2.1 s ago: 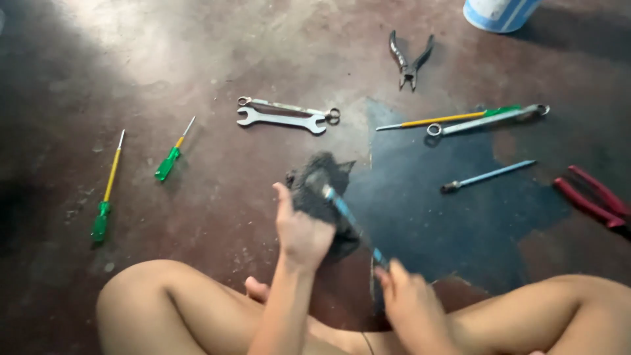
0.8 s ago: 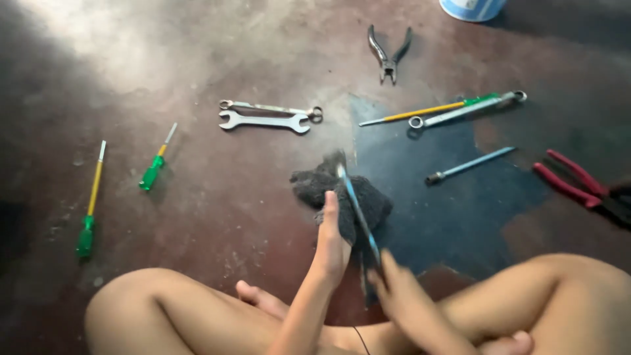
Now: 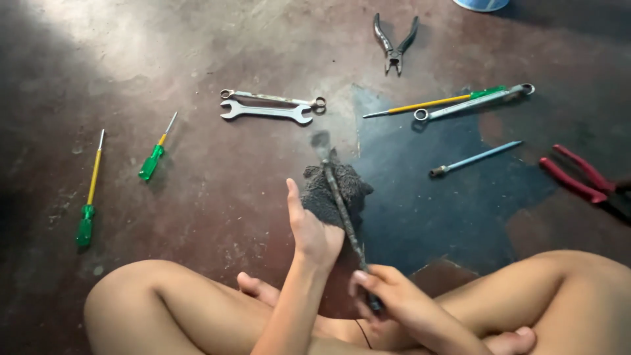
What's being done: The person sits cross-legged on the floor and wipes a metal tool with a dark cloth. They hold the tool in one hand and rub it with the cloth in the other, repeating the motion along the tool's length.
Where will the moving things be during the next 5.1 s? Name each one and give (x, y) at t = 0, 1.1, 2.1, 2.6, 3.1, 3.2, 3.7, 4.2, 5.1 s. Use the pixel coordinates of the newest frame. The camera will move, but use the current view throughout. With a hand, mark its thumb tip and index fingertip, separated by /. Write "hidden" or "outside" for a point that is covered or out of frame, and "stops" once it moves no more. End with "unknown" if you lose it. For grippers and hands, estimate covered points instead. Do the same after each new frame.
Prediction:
dark gray cloth: (333, 195) (347, 194) (350, 187) (354, 193) (351, 194) (349, 198) (355, 195) (347, 193) (352, 196)
long metal tool with flat blade: (345, 219) (351, 207) (359, 211) (360, 217) (351, 197) (359, 228) (357, 211) (360, 231) (357, 214)
left hand: (292, 179)/(338, 168) (282, 179)/(338, 164) (301, 179)/(361, 170) (303, 181)/(356, 169) (305, 177)/(355, 177) (302, 179)/(357, 171) (307, 179)/(357, 173) (298, 179)/(354, 172) (301, 181)/(359, 172)
right hand: (358, 275)/(358, 286) (369, 237)/(376, 225) (362, 248)/(363, 244) (354, 259)/(360, 248) (369, 233)/(367, 222) (369, 257)/(367, 247) (371, 258)/(366, 246) (374, 257)/(374, 241) (372, 253)/(372, 238)

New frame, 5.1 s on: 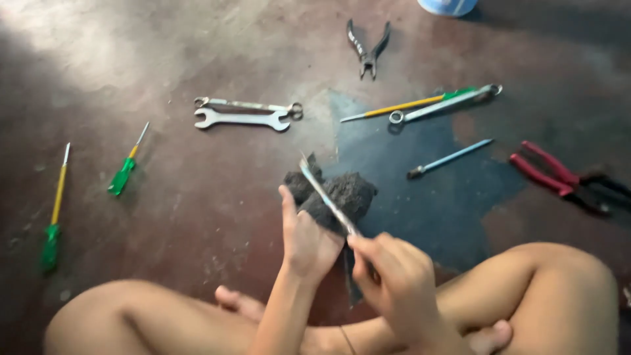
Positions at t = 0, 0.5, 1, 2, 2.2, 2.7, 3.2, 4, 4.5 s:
dark gray cloth: (335, 197) (341, 192) (315, 189) (352, 211) (378, 254) (371, 214) (401, 215) (385, 256) (408, 222)
long metal tool with flat blade: (340, 215) (347, 225) (386, 219) (443, 209) (448, 214) (454, 223) (448, 211) (470, 206) (418, 215)
left hand: (284, 184)/(342, 173) (284, 183)/(342, 173) (320, 189)/(331, 186) (401, 253)/(386, 248) (386, 241)/(379, 205) (359, 209)/(363, 203) (394, 240)/(393, 219) (368, 248)/(393, 227) (396, 228)/(404, 191)
right hand: (357, 253)/(356, 238) (360, 263)/(363, 254) (416, 205)/(408, 188) (504, 190)/(479, 200) (508, 189)/(484, 202) (523, 193)/(504, 203) (519, 193)/(491, 205) (550, 195)/(519, 204) (487, 200)/(463, 209)

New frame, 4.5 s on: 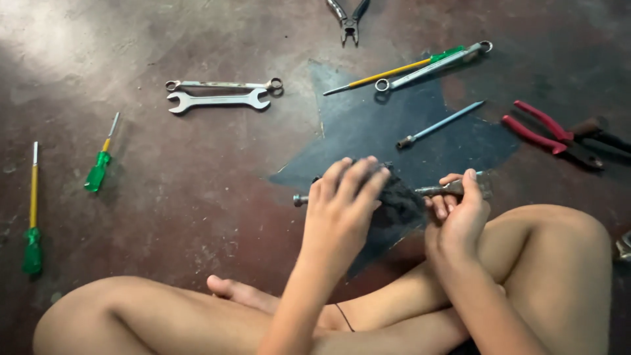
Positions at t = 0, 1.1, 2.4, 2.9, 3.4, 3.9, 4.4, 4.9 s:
dark gray cloth: (390, 202) (367, 205) (350, 201) (356, 209) (336, 195) (380, 178) (336, 204) (334, 195)
long metal tool with flat blade: (404, 193) (432, 195) (377, 234) (361, 219) (358, 215) (374, 226) (371, 215) (336, 184)
left hand: (379, 209)/(384, 170) (359, 209)/(356, 198) (358, 204)/(351, 188) (346, 206)/(342, 195) (341, 198)/(338, 183) (354, 205)/(359, 186) (358, 200)/(348, 177) (360, 185)/(351, 170)
right hand: (474, 172)/(449, 183) (501, 168)/(473, 184) (381, 213)/(386, 217) (367, 216)/(367, 220) (371, 222)/(371, 218) (346, 210)/(349, 209) (376, 190)/(374, 199) (326, 159)/(340, 173)

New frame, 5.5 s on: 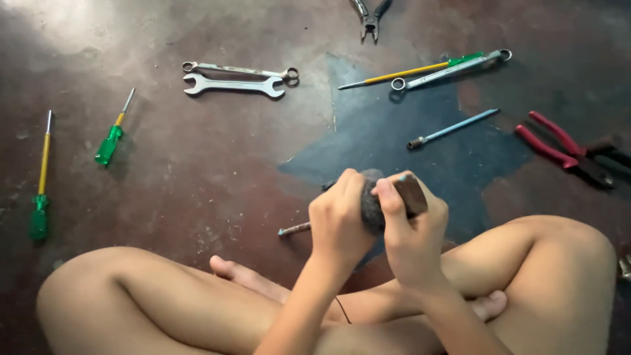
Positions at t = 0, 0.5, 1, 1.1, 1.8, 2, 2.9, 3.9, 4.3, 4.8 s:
dark gray cloth: (370, 202) (394, 208) (267, 187) (306, 193) (282, 174) (322, 175) (328, 184) (301, 170) (307, 175) (285, 174)
long metal tool with flat blade: (367, 209) (360, 224) (286, 209) (284, 190) (312, 215) (308, 185) (306, 184) (309, 210) (312, 204) (315, 211)
left hand: (380, 194)/(374, 186) (375, 206)/(374, 198) (252, 164)/(265, 161) (286, 169)/(292, 166) (252, 155)/(268, 149) (315, 170)/(314, 166) (314, 170)/(313, 165) (268, 157)/(274, 154) (280, 161)/(288, 158) (248, 167)/(260, 162)
right hand: (391, 185)/(383, 196) (417, 172)/(403, 184) (332, 226)/(326, 218) (335, 218)/(329, 213) (355, 229)/(354, 231) (331, 216)/(337, 207) (331, 222)/(331, 199) (343, 230)/(337, 227) (337, 241)/(331, 208) (359, 238)/(342, 214)

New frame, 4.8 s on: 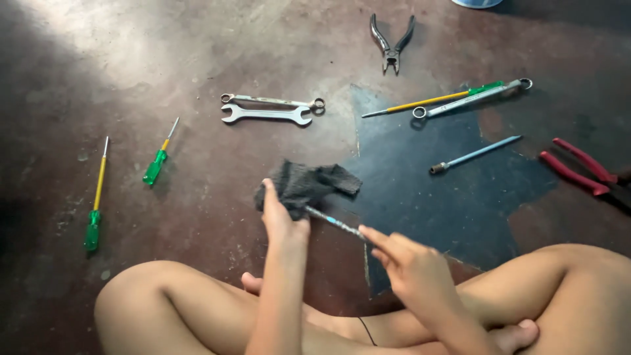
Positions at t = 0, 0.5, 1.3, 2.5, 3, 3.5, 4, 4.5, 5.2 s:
dark gray cloth: (304, 185) (276, 175) (277, 183) (321, 172) (308, 169) (297, 181) (320, 183) (325, 181) (329, 195)
long metal tool with flat blade: (333, 222) (324, 227) (324, 221) (354, 215) (354, 208) (334, 219) (335, 220) (333, 220) (311, 189)
left hand: (269, 178)/(280, 173) (240, 173)/(260, 159) (258, 180)/(261, 175) (306, 162)/(302, 162) (299, 164)/(303, 156) (286, 169)/(294, 169) (302, 173)/(311, 173) (292, 170)/(306, 172) (315, 180)/(329, 177)
right hand: (375, 250)/(359, 226) (366, 259)/(350, 259) (372, 254)/(377, 254) (385, 248)/(390, 244) (387, 237)/(391, 240) (363, 245)/(371, 250) (366, 245)/(367, 252) (358, 244)/(357, 243) (348, 237)/(365, 223)

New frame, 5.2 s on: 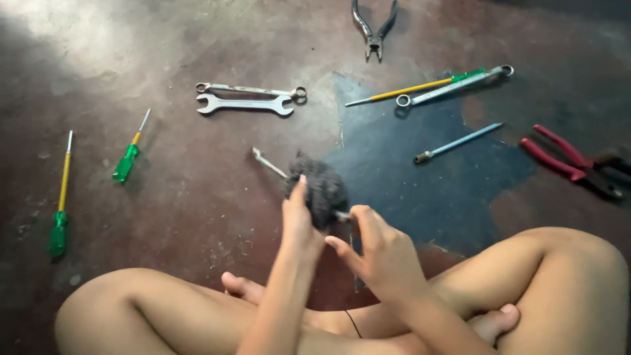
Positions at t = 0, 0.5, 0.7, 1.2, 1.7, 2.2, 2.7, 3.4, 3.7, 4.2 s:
dark gray cloth: (318, 191) (319, 189) (340, 202) (360, 195) (347, 209) (356, 206) (362, 216) (356, 216) (350, 217) (355, 192)
long metal tool with flat blade: (299, 186) (331, 236) (323, 198) (343, 198) (344, 243) (339, 210) (355, 240) (357, 242) (351, 245) (335, 197)
left hand: (303, 176)/(317, 173) (293, 169)/(311, 167) (318, 180)/(336, 179) (341, 180)/(357, 183) (333, 185)/(354, 184) (334, 187)/(354, 191) (344, 186)/(369, 194) (337, 188)/(359, 190) (330, 190)/(355, 192) (330, 186)/(355, 190)
right hand: (339, 235)/(356, 221) (350, 273)/(362, 276) (346, 252)/(359, 256) (345, 233)/(359, 240) (348, 271)/(359, 276) (345, 254)/(348, 249) (355, 250)/(364, 246) (352, 262)/(368, 252) (349, 258)/(361, 250) (347, 233)/(356, 232)

